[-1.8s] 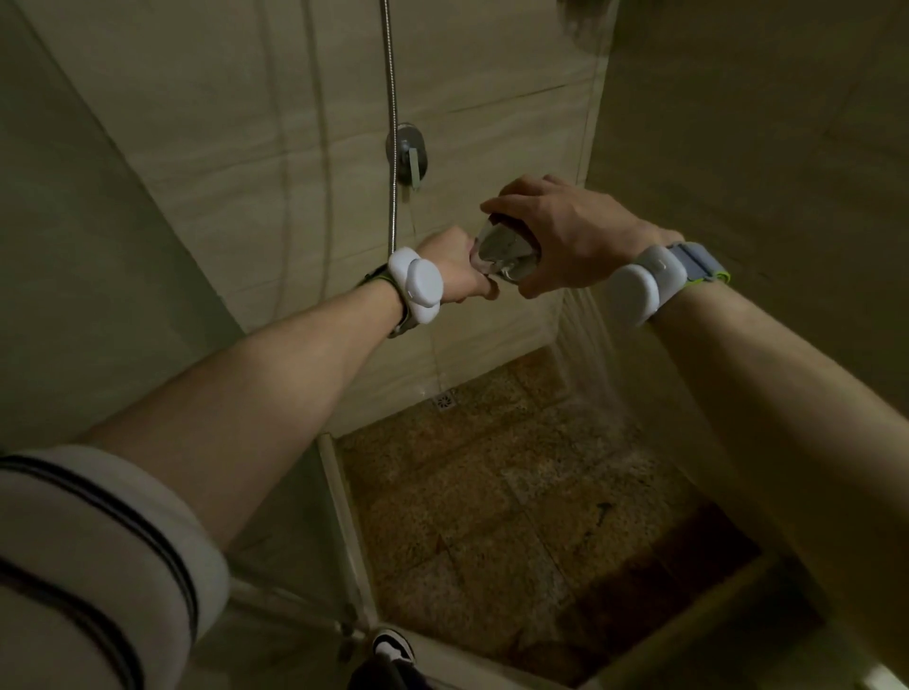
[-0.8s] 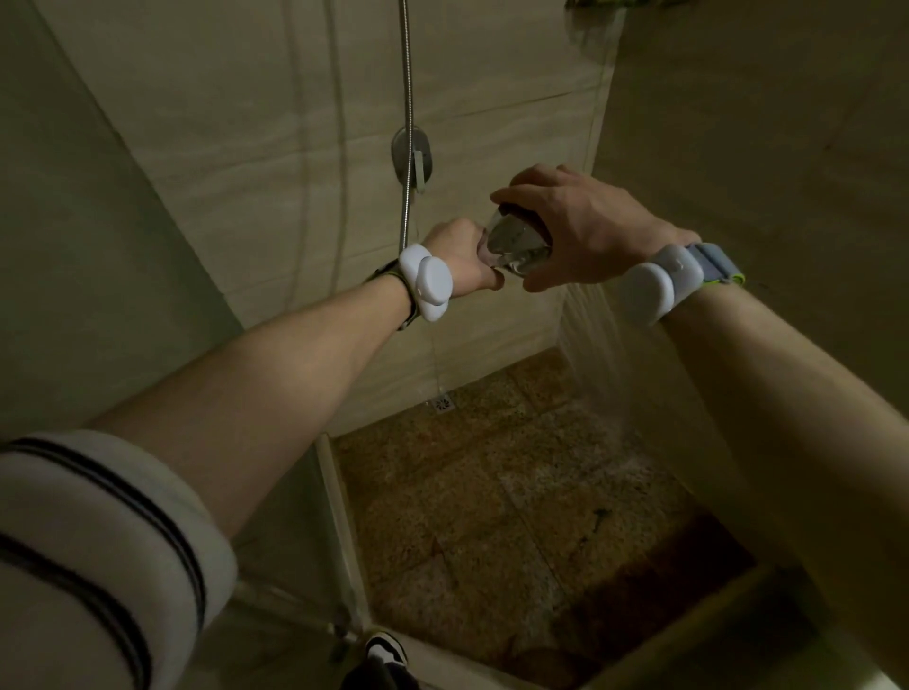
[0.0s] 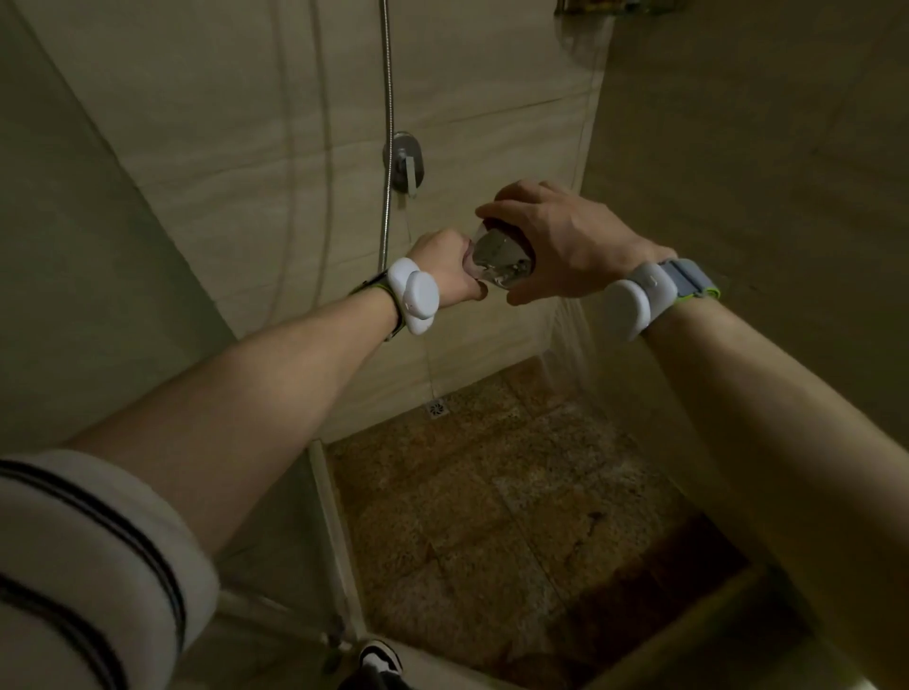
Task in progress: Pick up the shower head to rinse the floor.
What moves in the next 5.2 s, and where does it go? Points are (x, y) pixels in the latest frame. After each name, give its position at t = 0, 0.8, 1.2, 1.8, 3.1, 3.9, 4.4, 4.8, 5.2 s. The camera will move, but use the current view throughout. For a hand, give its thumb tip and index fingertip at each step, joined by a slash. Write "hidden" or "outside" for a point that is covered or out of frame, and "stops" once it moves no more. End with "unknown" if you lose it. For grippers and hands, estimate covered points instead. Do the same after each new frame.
chrome handheld shower head: (493, 258) (494, 256) (493, 280) (480, 307) (479, 306) (481, 303) (465, 302) (440, 302) (427, 310)
left hand: (483, 291)/(469, 282) (490, 294)/(474, 286) (487, 321)/(470, 315) (462, 328)/(451, 317) (456, 314)/(446, 306) (455, 308)/(449, 298) (444, 314)/(433, 303) (427, 309)/(422, 303) (416, 316)/(431, 306)
right hand: (505, 298)/(480, 203) (507, 296)/(483, 208) (504, 318)/(483, 235) (485, 348)/(478, 280) (477, 350)/(480, 287) (478, 348)/(482, 280) (465, 346)/(456, 282) (448, 350)/(448, 283) (435, 356)/(436, 289)

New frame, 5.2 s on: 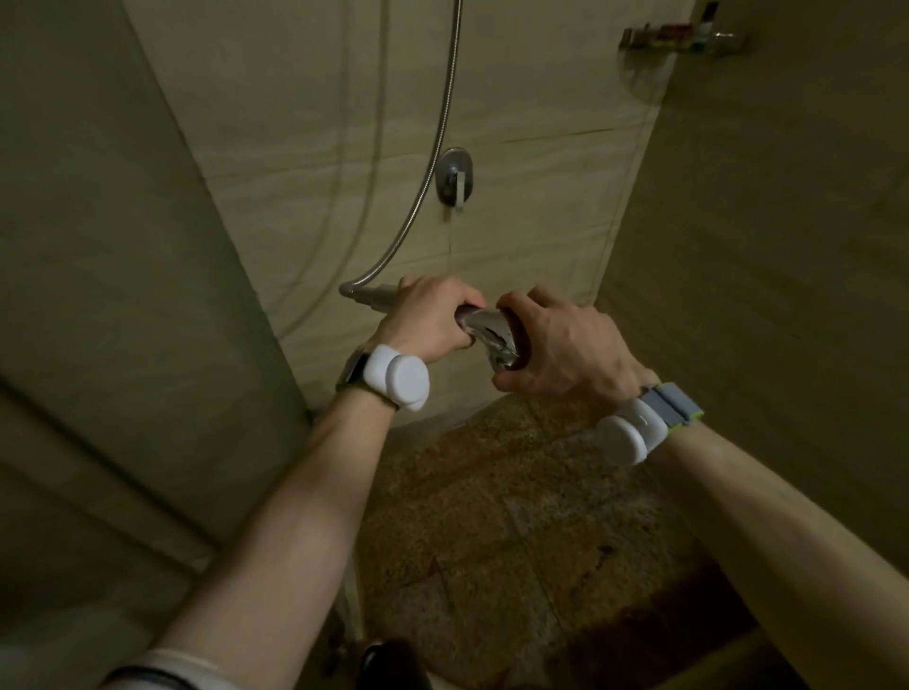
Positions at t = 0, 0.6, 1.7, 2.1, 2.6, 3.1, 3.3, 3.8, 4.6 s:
chrome handheld shower head: (486, 329) (486, 333) (505, 337) (534, 339) (538, 328) (566, 313) (583, 298) (558, 287) (448, 188)
left hand: (473, 333)/(489, 325) (475, 335)/(488, 316) (489, 351)/(492, 325) (529, 360)/(524, 343) (533, 350)/(521, 336) (562, 336)/(549, 323) (574, 326)/(544, 317) (554, 310)/(532, 305) (432, 192)/(411, 190)
right hand: (490, 376)/(496, 309) (496, 380)/(493, 304) (527, 379)/(512, 301) (565, 375)/(532, 297) (569, 367)/(538, 286) (597, 349)/(567, 270) (608, 334)/(579, 256) (574, 318)/(557, 250) (474, 147)/(478, 165)

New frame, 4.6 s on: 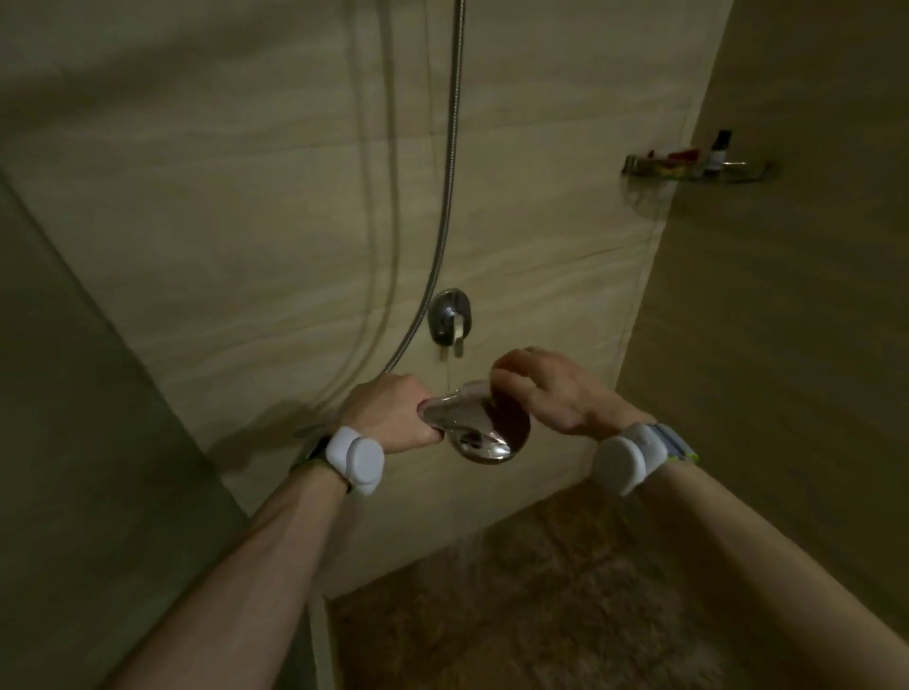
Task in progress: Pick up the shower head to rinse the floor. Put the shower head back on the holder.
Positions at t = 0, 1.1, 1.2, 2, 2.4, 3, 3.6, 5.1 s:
chrome handheld shower head: (460, 418) (435, 349) (436, 347) (484, 136) (588, 11) outside outside outside
chrome faucet lever: (457, 333) (460, 334) (464, 331) (534, 280) (534, 280) hidden hidden hidden
left hand: (439, 425)/(410, 426) (424, 345)/(402, 347) (428, 340)/(405, 342) (455, 150)/(441, 150) (546, 67)/(552, 59) (687, 78)/(688, 43) outside outside
right hand: (492, 369)/(496, 374) (462, 352)/(458, 351) (463, 347)/(461, 352) (513, 175)/(471, 83) (614, 35)/outside outside outside outside

